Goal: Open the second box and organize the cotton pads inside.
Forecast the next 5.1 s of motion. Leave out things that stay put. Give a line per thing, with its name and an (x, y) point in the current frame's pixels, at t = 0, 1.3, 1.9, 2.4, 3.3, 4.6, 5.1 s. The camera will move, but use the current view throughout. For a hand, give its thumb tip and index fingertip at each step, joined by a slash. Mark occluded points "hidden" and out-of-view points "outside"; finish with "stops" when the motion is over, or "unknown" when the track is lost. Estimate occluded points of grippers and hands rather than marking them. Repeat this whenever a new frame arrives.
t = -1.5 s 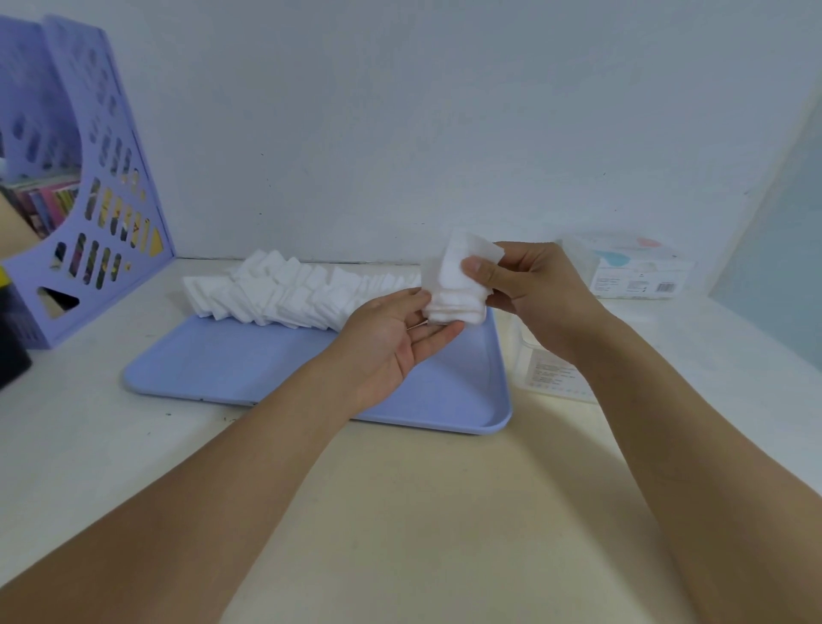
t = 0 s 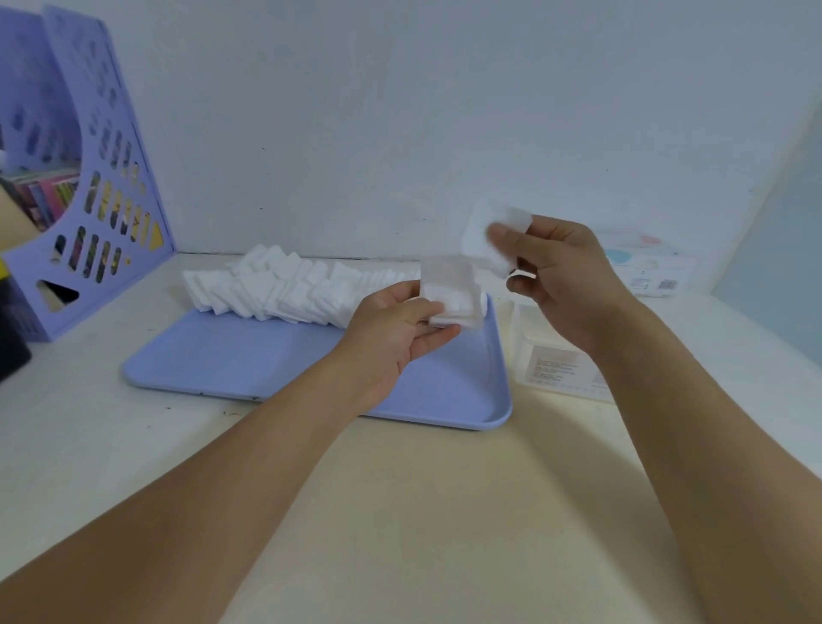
stack of white cotton pads: (457, 286) (440, 274) (438, 291) (447, 294) (438, 289) (425, 296) (440, 288)
left hand: (439, 308)/(447, 292) (427, 272)/(437, 259) (426, 291)/(437, 278) (433, 274)/(440, 283) (435, 267)/(431, 276) (428, 284)/(447, 285) (436, 274)/(459, 288)
right hand: (492, 234)/(481, 237) (468, 262)/(455, 276) (455, 290)/(462, 294) (462, 307)/(441, 296) (461, 267)/(489, 289) (440, 291)/(418, 265) (438, 313)/(439, 257)

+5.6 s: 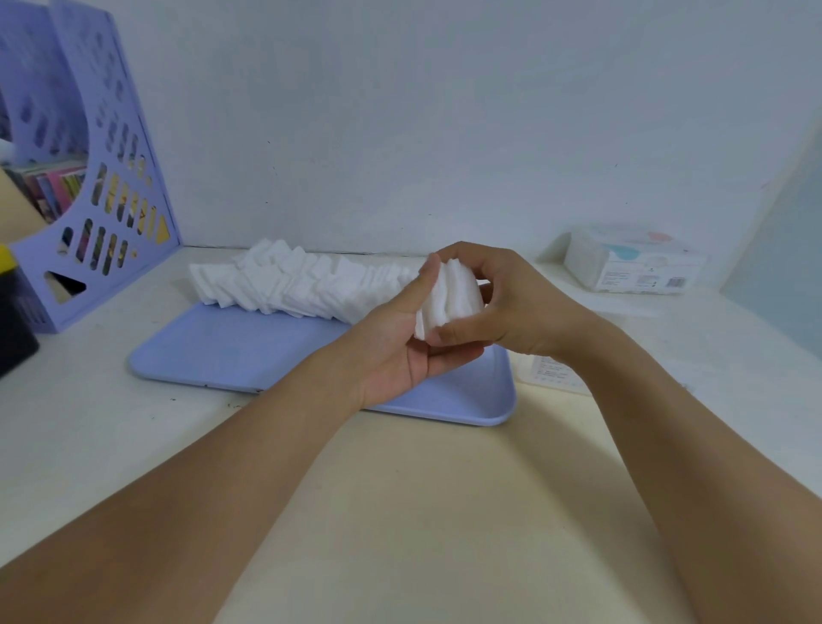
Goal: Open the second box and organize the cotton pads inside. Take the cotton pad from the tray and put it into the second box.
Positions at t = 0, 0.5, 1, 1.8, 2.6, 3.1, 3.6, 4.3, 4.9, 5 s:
stack of white cotton pads: (448, 297) (445, 302) (446, 306) (443, 295) (445, 299) (447, 297) (440, 311) (491, 320) (647, 330) (660, 338)
left hand: (444, 260)/(474, 283) (425, 250)/(465, 280) (417, 258)/(464, 285) (435, 249)/(478, 278) (445, 269)/(476, 287) (451, 274)/(473, 289) (449, 257)/(481, 286) (467, 349)/(512, 316) (598, 373)/(533, 355) (596, 365)/(516, 353)
right hand: (429, 339)/(425, 277) (432, 339)/(427, 280) (450, 341)/(429, 288) (435, 338)/(425, 276) (445, 334)/(430, 278) (437, 339)/(431, 281) (417, 355)/(416, 295) (507, 309)/(460, 265) (616, 318)/(661, 309) (607, 330)/(650, 306)

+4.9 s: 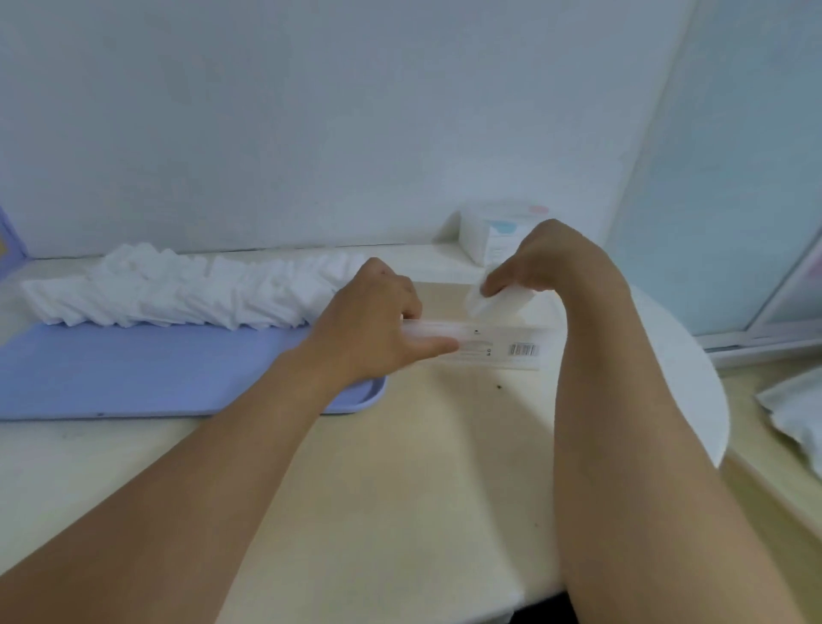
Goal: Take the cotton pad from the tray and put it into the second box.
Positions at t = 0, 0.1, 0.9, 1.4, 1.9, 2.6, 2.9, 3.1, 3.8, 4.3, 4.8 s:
stack of white cotton pads: (497, 300) (512, 306) (492, 295) (480, 288) stops
stack of white cotton pads: hidden hidden hidden hidden (281, 296) (270, 303) (274, 300) (276, 286) (302, 277) (305, 266) (303, 268)
left hand: (458, 345)/(405, 336) (457, 338)/(390, 335) (462, 339)/(404, 341) (306, 235)/(312, 237) (244, 310)/(233, 277) (251, 317)/(252, 285) (250, 317)/(273, 279) (263, 310)/(268, 288) (279, 268)/(323, 274) (268, 258)/(318, 274) (289, 274)/(316, 269)
right hand: (482, 291)/(520, 278) (478, 303)/(514, 277) (498, 313)/(508, 282) (328, 226)/(334, 226) (257, 325)/(305, 270) (287, 299)/(296, 283) (281, 300)/(295, 279) (302, 269)/(311, 262) (306, 268)/(299, 260) (322, 257)/(315, 252) (317, 266)/(305, 263)

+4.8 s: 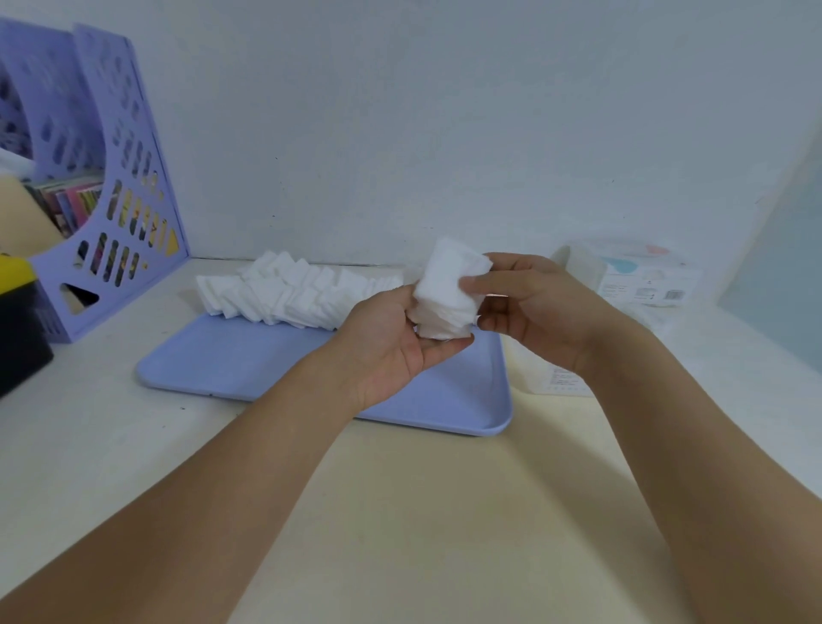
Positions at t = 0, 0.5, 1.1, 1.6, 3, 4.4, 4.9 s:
stack of white cotton pads: (448, 291) (448, 308) (459, 293) (451, 308) (427, 294) (449, 311) (472, 291)
left hand: (433, 294)/(453, 292) (442, 291)/(462, 301) (432, 298)/(444, 302) (443, 297)/(458, 298) (400, 275)/(430, 275) (413, 272)/(469, 277) (430, 307)/(449, 291)
right hand: (463, 290)/(448, 286) (460, 306)/(443, 265) (487, 277)/(487, 245) (464, 301)/(468, 246) (442, 307)/(445, 273) (451, 319)/(436, 276) (491, 294)/(471, 275)

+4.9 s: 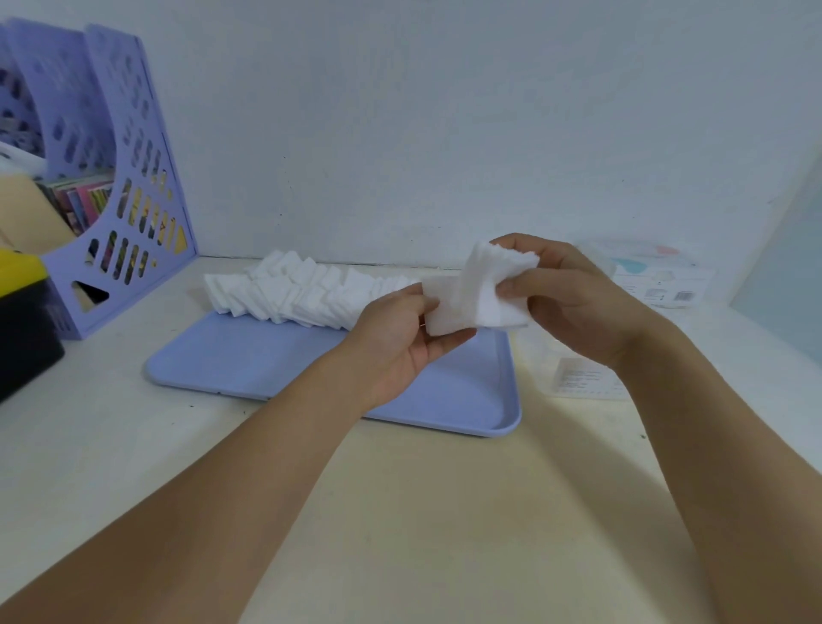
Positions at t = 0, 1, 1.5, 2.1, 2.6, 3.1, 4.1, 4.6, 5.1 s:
stack of white cotton pads: (480, 291) (444, 313) (460, 316) (502, 287) (607, 333) (610, 345) (618, 325) stops
stack of white cotton pads: hidden hidden hidden hidden hidden hidden (366, 313) (356, 307) (411, 274)
left hand: (438, 307)/(458, 291) (459, 290)/(482, 294) (469, 294)/(476, 286) (492, 295)/(465, 263) (596, 365)/(543, 366) (585, 367)/(542, 371) (344, 338)/(338, 292) (345, 332)/(338, 289) (392, 271)/(398, 280)
right hand: (500, 294)/(480, 274) (432, 264)/(447, 232) (424, 293)/(434, 253) (498, 288)/(491, 282) (585, 335)/(630, 318) (598, 333)/(645, 301) (355, 338)/(393, 313) (376, 316)/(394, 319) (416, 273)/(412, 275)

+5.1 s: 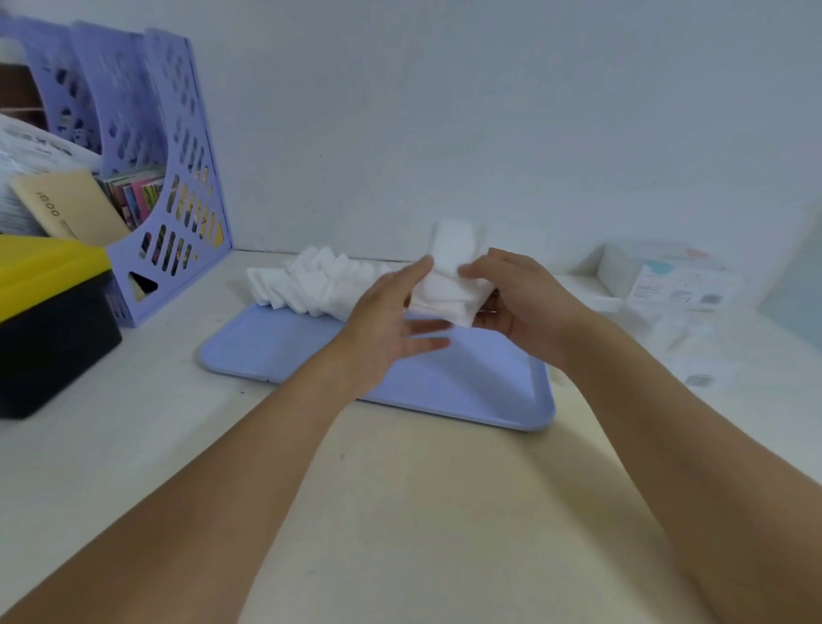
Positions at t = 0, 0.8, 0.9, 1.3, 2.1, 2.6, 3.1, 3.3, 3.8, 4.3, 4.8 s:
stack of white cotton pads: (452, 273) (486, 296) (487, 291) (483, 295) (474, 300) (463, 290) (476, 277) (471, 294) (466, 299) (468, 313) (542, 292)
left hand: (435, 269)/(437, 278) (457, 310)/(483, 311) (454, 317)/(479, 309) (453, 302)/(478, 303) (453, 287)/(477, 289) (452, 289)/(477, 291) (448, 296)/(449, 289) (459, 300)/(479, 294) (451, 284)/(476, 292) (459, 270)/(458, 277) (521, 267)/(523, 256)
right hand: (457, 272)/(453, 274) (488, 281)/(482, 288) (496, 274)/(490, 281) (488, 285)/(483, 285) (478, 300)/(479, 301) (483, 285)/(476, 310) (504, 255)/(497, 268) (483, 280)/(489, 293) (482, 290)/(489, 298) (464, 257)/(447, 276) (529, 258)/(523, 255)

